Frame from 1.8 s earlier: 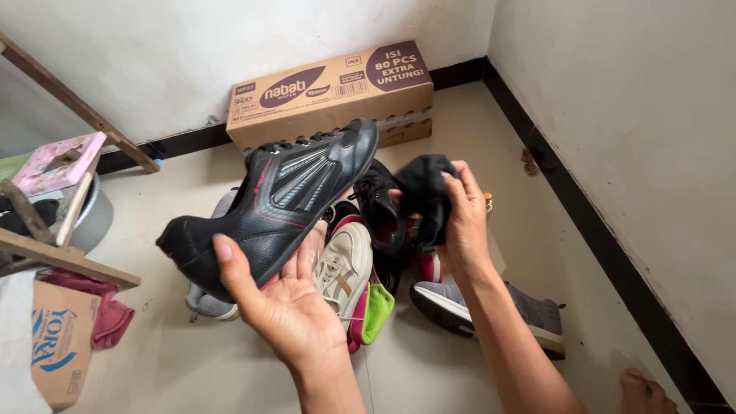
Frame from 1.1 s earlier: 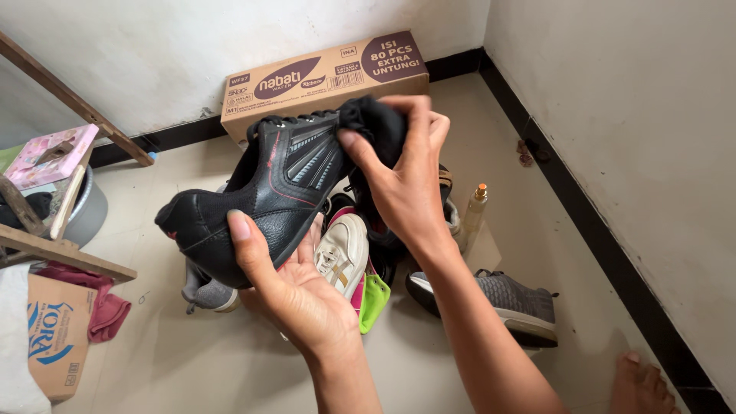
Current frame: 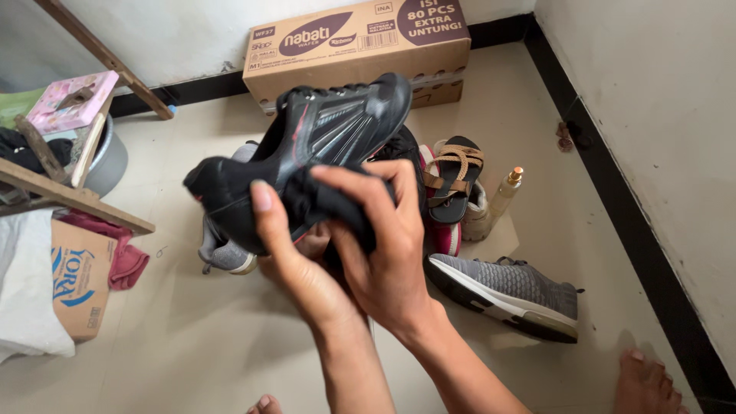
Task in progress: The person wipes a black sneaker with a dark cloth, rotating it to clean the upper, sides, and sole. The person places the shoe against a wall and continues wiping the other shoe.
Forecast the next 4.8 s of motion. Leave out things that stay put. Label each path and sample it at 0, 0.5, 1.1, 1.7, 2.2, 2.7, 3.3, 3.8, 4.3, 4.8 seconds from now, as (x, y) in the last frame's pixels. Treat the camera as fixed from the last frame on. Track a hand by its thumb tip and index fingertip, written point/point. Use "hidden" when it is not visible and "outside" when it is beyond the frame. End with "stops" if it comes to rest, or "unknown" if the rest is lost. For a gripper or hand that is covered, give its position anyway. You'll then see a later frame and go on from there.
black sneaker with red sole: (305, 149) (322, 178) (329, 162) (330, 165) (311, 184) (324, 168) (312, 187) (313, 173) (311, 202) (299, 206)
black cloth: (328, 207) (430, 131) (338, 209) (326, 197) (393, 159) (319, 238) (434, 129) (321, 201) (413, 143) (351, 158)
left hand: (259, 193)/(300, 180) (265, 221)/(279, 183) (279, 208)/(316, 210) (282, 221)/(297, 195) (251, 224)/(269, 187) (249, 215)/(304, 196) (230, 231)/(250, 188) (239, 224)/(273, 185) (245, 240)/(252, 194) (239, 248)/(252, 203)
right hand: (336, 224)/(326, 177) (431, 138)/(437, 108) (334, 230)/(325, 185) (339, 211)/(324, 170) (399, 172)/(401, 139) (323, 257)/(313, 213) (431, 134)/(437, 106) (326, 221)/(317, 175) (403, 144)/(407, 119) (345, 177)/(338, 144)

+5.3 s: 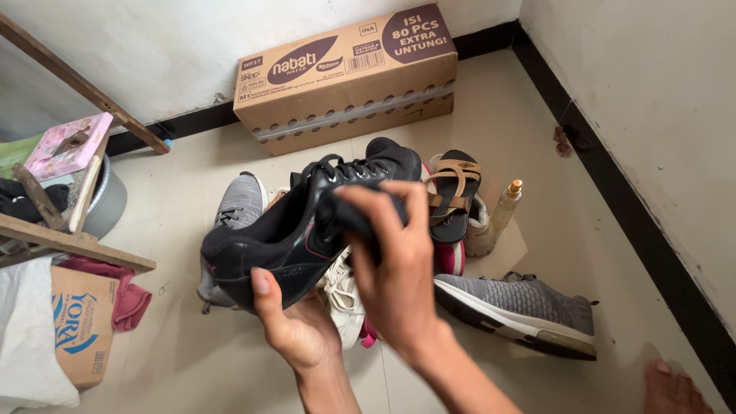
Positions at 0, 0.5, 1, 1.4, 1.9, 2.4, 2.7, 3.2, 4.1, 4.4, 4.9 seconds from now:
black sneaker with red sole: (299, 236) (308, 229) (316, 214) (312, 209) (335, 201) (372, 192) (351, 179) (353, 176) (348, 184) (329, 220) (338, 198)
black cloth: (354, 215) (375, 217) (330, 264) (360, 229) (386, 223) (426, 207) (392, 221) (361, 216) (323, 219) (368, 174) (330, 232)
left hand: (257, 277)/(266, 229) (263, 262)/(268, 222) (263, 262)/(296, 234) (274, 247)/(275, 216) (274, 263)/(295, 203) (332, 226)/(324, 193) (339, 246)/(335, 210) (287, 233)/(309, 207) (278, 256)/(298, 223) (275, 255)/(290, 220) (252, 272)/(278, 231)
right hand: (353, 235)/(345, 196) (374, 227)/(374, 191) (332, 281)/(319, 242) (356, 233)/(353, 200) (316, 255)/(374, 187) (362, 225)/(407, 176) (325, 266)/(385, 185) (371, 226)/(365, 187) (323, 239)/(326, 198) (357, 185)/(368, 151) (338, 245)/(341, 205)

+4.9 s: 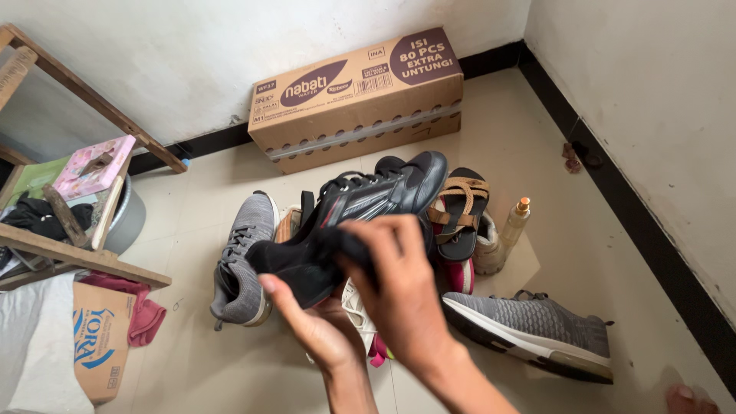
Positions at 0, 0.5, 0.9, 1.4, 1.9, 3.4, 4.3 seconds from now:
black sneaker with red sole: (347, 215) (326, 235) (290, 250) (286, 257) (276, 258) (259, 270) (268, 255)
black cloth: (339, 251) (450, 194) (422, 215) (343, 269) (354, 241) (404, 246) (400, 254)
left hand: (263, 289)/(289, 248) (230, 288)/(250, 244) (309, 257)/(301, 222) (299, 265)/(328, 242) (307, 273)/(301, 247) (262, 277)/(271, 234) (235, 287)/(271, 225)
right hand: (347, 263)/(350, 225) (458, 174)/(446, 168) (423, 199)/(413, 194) (334, 286)/(341, 248) (343, 253)/(354, 221) (394, 251)/(405, 227) (389, 255)/(397, 240)

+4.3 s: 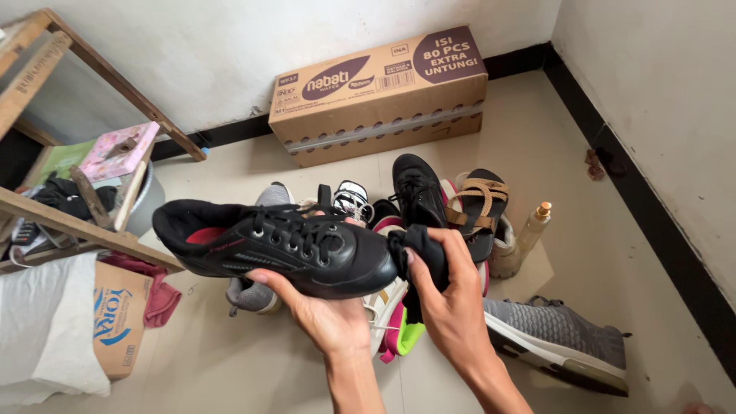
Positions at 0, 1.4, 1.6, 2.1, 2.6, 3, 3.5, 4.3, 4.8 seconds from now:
black sneaker with red sole: (287, 250) (298, 244) (291, 242) (320, 236) (324, 214) (342, 216) (367, 214) (381, 222) (395, 218)
black cloth: (419, 255) (416, 277) (391, 307) (424, 271) (383, 287) (419, 280) (424, 211) (431, 166) (452, 132)
left hand: (255, 280)/(291, 220) (275, 271)/(298, 228) (268, 269)/(313, 227) (294, 258)/(319, 223) (306, 262)/(338, 232) (332, 247)/(336, 215) (404, 263)/(377, 228) (403, 271)/(370, 217) (398, 262)/(377, 198)
right hand: (408, 255)/(416, 240) (406, 278)/(416, 259) (378, 319)/(373, 286) (413, 268)/(420, 251) (379, 295)/(376, 267) (405, 285)/(410, 261) (415, 218)/(421, 190) (420, 171)/(434, 133) (445, 149)/(453, 104)

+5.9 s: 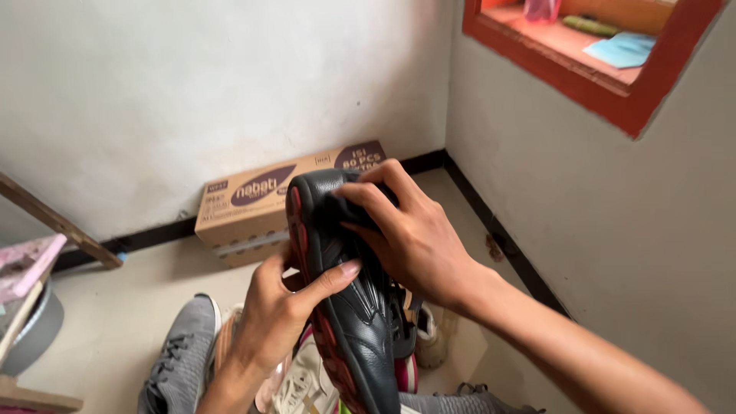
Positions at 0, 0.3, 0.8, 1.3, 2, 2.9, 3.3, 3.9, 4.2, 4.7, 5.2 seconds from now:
black sneaker with red sole: (345, 287) (338, 281) (345, 299) (346, 290) (306, 270) (292, 260) (302, 256) (313, 252) (290, 241) (318, 253) (308, 249)
black cloth: (357, 207) (367, 228) (386, 257) (388, 230) (340, 230) (338, 260) (346, 247) (349, 220) (345, 258) (365, 227) (358, 255)
left hand: (348, 270)/(341, 255) (345, 269)/(329, 239) (360, 282)/(337, 238) (368, 286)/(339, 239) (329, 285)/(262, 243) (320, 283)/(255, 242) (332, 286)/(270, 243) (345, 283)/(274, 243) (324, 271)/(259, 242) (347, 277)/(286, 246) (337, 280)/(269, 250)
right hand: (348, 228)/(341, 193) (357, 240)/(357, 205) (376, 263)/(380, 231) (366, 246)/(393, 204) (328, 243)/(340, 216) (326, 269)/(330, 238) (333, 255)/(337, 224) (343, 229)/(347, 200) (343, 269)/(337, 233) (358, 243)/(346, 209) (348, 261)/(349, 237)

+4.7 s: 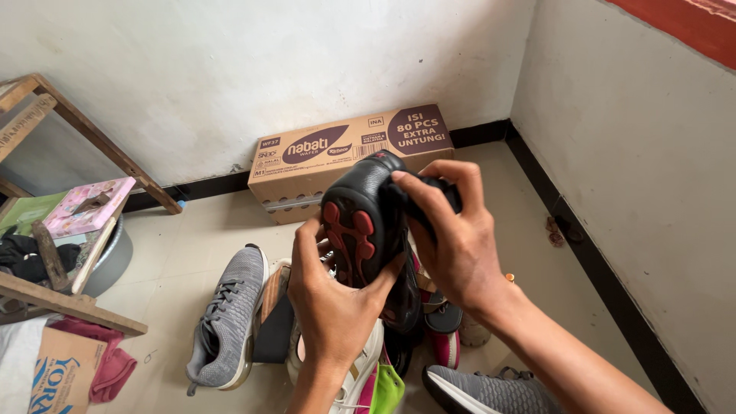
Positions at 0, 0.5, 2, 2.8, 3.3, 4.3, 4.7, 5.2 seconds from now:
black sneaker with red sole: (368, 224) (356, 219) (456, 249) (426, 265) (420, 261) (412, 250) (410, 245) (426, 238)
black cloth: (423, 198) (411, 229) (506, 242) (480, 210) (458, 236) (436, 212) (447, 227) (472, 206)
left hand: (400, 253)/(334, 214) (385, 255)/(315, 217) (421, 247)/(399, 208) (422, 247)/(416, 267) (413, 248)/(415, 246) (402, 228)/(413, 230) (394, 221)/(400, 215) (395, 204)/(408, 204)
right hand: (412, 215)/(405, 175) (399, 235)/(402, 208) (469, 260)/(455, 210) (489, 230)/(484, 181) (447, 265)/(453, 215) (438, 247)/(443, 202) (432, 260)/(455, 214) (423, 247)/(458, 152)

